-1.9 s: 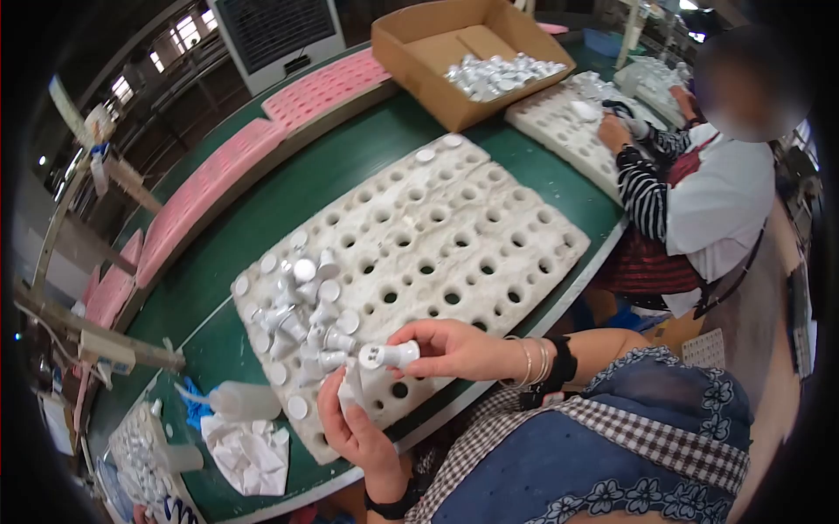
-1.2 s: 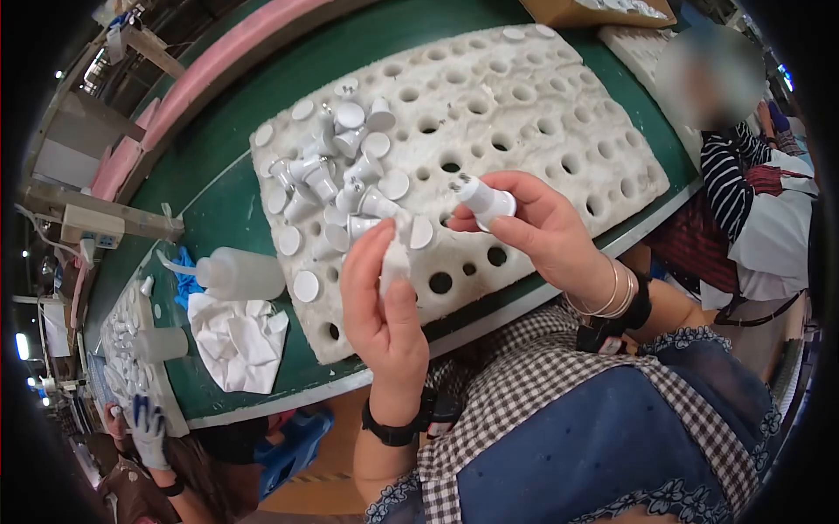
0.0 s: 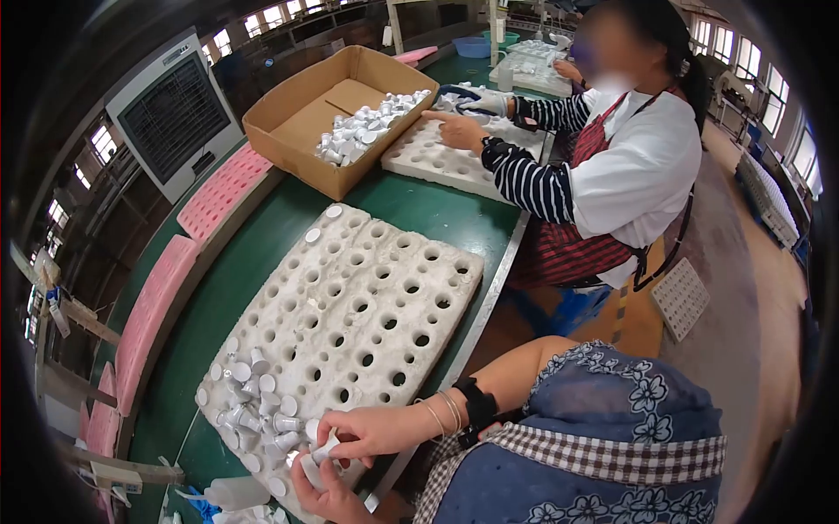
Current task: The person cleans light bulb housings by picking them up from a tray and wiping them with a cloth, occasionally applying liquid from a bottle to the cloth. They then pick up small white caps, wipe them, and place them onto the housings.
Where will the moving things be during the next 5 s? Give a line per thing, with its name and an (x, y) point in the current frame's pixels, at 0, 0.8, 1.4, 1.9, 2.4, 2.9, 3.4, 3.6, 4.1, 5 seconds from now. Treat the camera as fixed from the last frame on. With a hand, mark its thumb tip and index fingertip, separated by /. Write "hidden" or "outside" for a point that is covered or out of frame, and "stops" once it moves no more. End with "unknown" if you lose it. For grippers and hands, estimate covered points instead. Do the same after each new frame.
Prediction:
white light bulb housing: (324, 452) (332, 417) (347, 430) (339, 438) (338, 423) (340, 440) (342, 438) (341, 436) (338, 439) (339, 445)
small white sponge pad: (311, 472) (312, 467) (324, 458) (320, 464) (314, 470) (319, 468) (320, 465) (321, 463) (297, 465) (318, 448)
left hand: (322, 459)/(302, 454) (321, 477)/(297, 467) (335, 457)/(308, 447) (327, 460)/(305, 450) (318, 468)/(295, 456) (328, 466)/(307, 457) (328, 465)/(309, 456) (330, 462)/(309, 453) (310, 469)/(281, 460) (327, 452)/(314, 439)
right hand: (332, 457)/(328, 449) (340, 427)/(326, 415) (347, 435)/(337, 425) (355, 453)/(333, 437) (344, 434)/(331, 417) (346, 451)/(330, 432) (355, 455)/(331, 433) (353, 450)/(330, 431) (346, 448)/(333, 433) (333, 433)/(338, 445)

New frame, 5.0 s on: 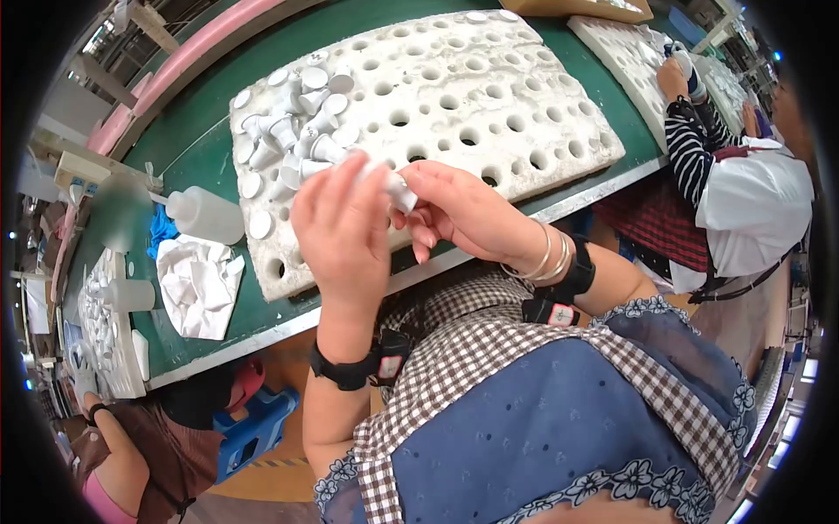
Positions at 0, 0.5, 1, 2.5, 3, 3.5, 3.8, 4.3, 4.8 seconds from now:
white light bulb housing: (400, 194) (396, 186) (441, 159) (467, 154) (486, 157) (475, 160) (489, 163) (457, 126) (461, 134)
small white sponge pad: (371, 181) hidden hidden (387, 164) (394, 153) (395, 153) (398, 140) stops
left hand: (378, 194)/(376, 167) (339, 185)/(332, 159) (390, 188)/(379, 156) (347, 206)/(346, 181) (401, 180)/(398, 145) (389, 187)/(383, 151) (397, 177)/(390, 133) (376, 141)/(354, 97) (388, 154)/(377, 111)
right hand: (411, 171)/(396, 195) (412, 166)/(398, 197) (456, 137)/(416, 141) (485, 138)/(446, 125) (504, 145)/(469, 124) (491, 147)/(454, 125) (500, 153)/(464, 121) (473, 112)/(445, 87) (470, 122)/(442, 98)

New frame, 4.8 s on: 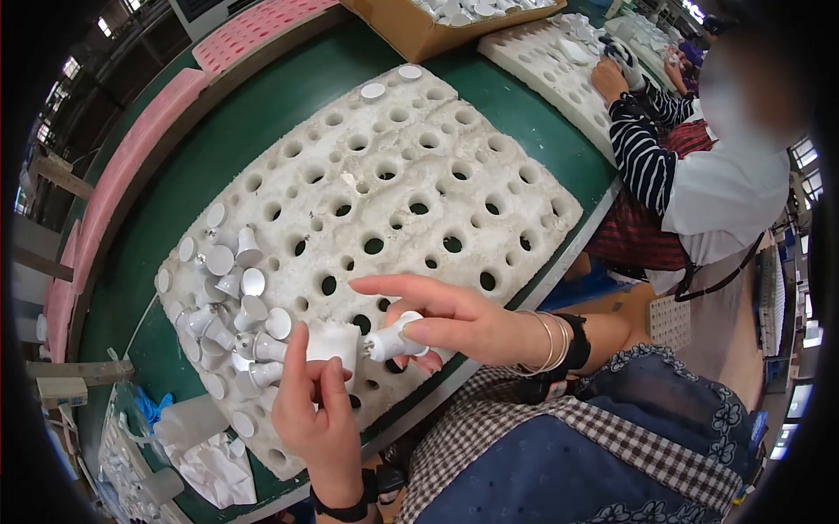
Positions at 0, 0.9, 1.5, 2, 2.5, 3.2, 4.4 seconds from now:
white light bulb housing: (396, 339) (422, 372) (412, 366) (407, 361) (410, 350) (414, 331) (386, 321)
small white sponge pad: (330, 351) (331, 357) (342, 360) (340, 353) (332, 363) (320, 379) (329, 352)
left hand: (330, 365)/(297, 325) (367, 392)/(349, 367) (368, 394)/(355, 377) (370, 392)/(359, 375) unknown
right hand: (402, 329)/(360, 282) (431, 366)/(389, 324) (426, 356)/(381, 328) (418, 348)/(375, 329) unknown

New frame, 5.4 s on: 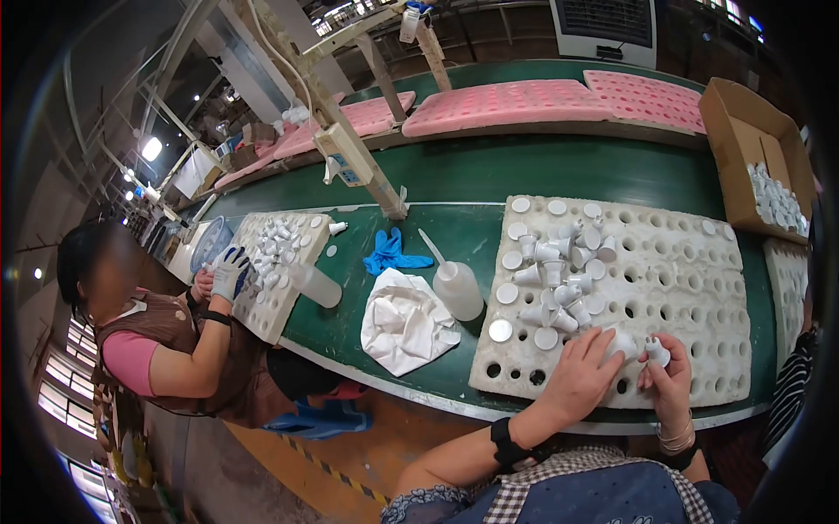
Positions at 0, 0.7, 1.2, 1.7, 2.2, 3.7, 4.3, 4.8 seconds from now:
white light bulb housing: (657, 352) (661, 354) (636, 374) (638, 372) (640, 370) (605, 378) (553, 381) (544, 383)
small white sponge pad: (620, 345) (615, 343) (618, 348) (617, 365) (629, 353) (619, 344) stops
crumpled white cloth: (408, 322) (408, 322) (408, 322) (408, 322) (408, 322) (414, 313) (382, 322) (396, 331)
left hand: (611, 374)/(621, 351) (610, 370)/(620, 340) (616, 379)/(631, 347) (617, 387)/(624, 358) (623, 388)/(640, 362) (415, 332)/(373, 304) (375, 349)/(360, 339) (386, 356)/(367, 347)
right hand: (652, 365)/(656, 337) (655, 365)/(661, 343) (633, 379)/(636, 362) (629, 375)/(612, 372) (640, 370)/(631, 361) (601, 393)/(605, 361) (554, 401)/(550, 372) (545, 399)/(541, 373)

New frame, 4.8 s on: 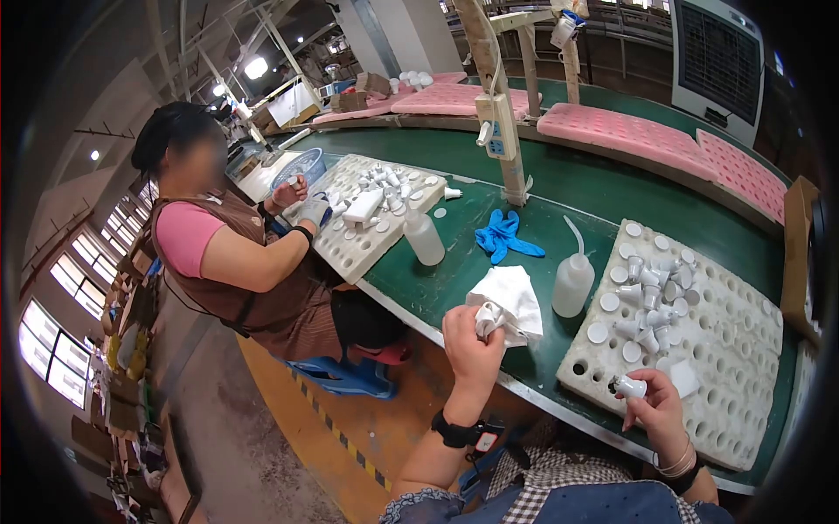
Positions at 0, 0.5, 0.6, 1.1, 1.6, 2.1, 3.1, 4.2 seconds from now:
white light bulb housing: (631, 388) (626, 396) (625, 397) (619, 407) (664, 395) (660, 395) (692, 408) (699, 401)
crumpled white cloth: (506, 305) (630, 403) (627, 410) (518, 339) (528, 328) stops
left hand: (493, 325)/(480, 311) (602, 421)/(611, 390) (600, 422)/(610, 391) (507, 340)/(504, 320) (592, 355)/(600, 347) (625, 375)/(633, 365) (662, 407)/(669, 395) (684, 405)/(710, 371)
right hand: (628, 403)/(629, 378) (602, 403)/(602, 382) (596, 406)/(596, 383) (619, 421)/(611, 400) (660, 409)/(663, 384) (655, 408)/(658, 384) (687, 422)/(695, 398) (691, 413)/(702, 391)

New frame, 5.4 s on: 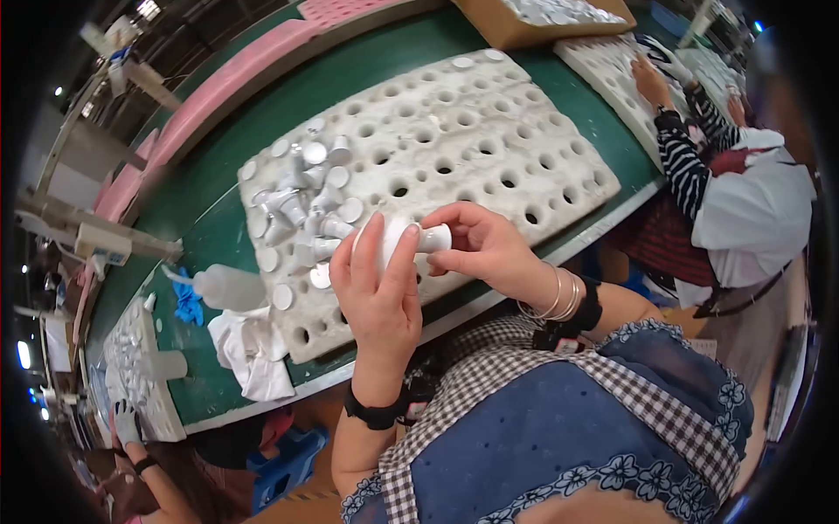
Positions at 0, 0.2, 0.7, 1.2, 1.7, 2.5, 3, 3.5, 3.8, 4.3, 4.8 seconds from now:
white light bulb housing: (433, 238) (435, 237) (435, 235) (525, 126) hidden hidden hidden hidden hidden hidden hidden
small white sponge pad: (392, 241) (349, 231) (358, 233) (369, 249) (375, 251) (380, 248) (370, 251) (380, 245) (381, 243) (376, 239) (396, 232)
white light bulb housing: (463, 62) (463, 62) (463, 62) (463, 62) (463, 62) (459, 61) (454, 212) (442, 219) (434, 229) (437, 234) (425, 240)
left hand: (395, 260)/(394, 221) (361, 258)/(357, 225) (372, 254)/(375, 223) (382, 267)/(383, 240) (384, 273)/(384, 244) (397, 272)/(393, 243) (395, 269)/(374, 246) (399, 266)/(379, 241) (395, 266)/(378, 241) (404, 269)/(379, 238) (429, 260)/(407, 228)
right hand: (434, 259)/(423, 228) (438, 258)/(429, 227) (440, 251)/(435, 218) (529, 116)/(532, 126) (450, 156)/(445, 152) (455, 66)/(464, 68) (456, 224)/(431, 214) (443, 243)/(417, 194) (437, 248)/(430, 235) (443, 249)/(436, 228) (437, 257)/(433, 235)

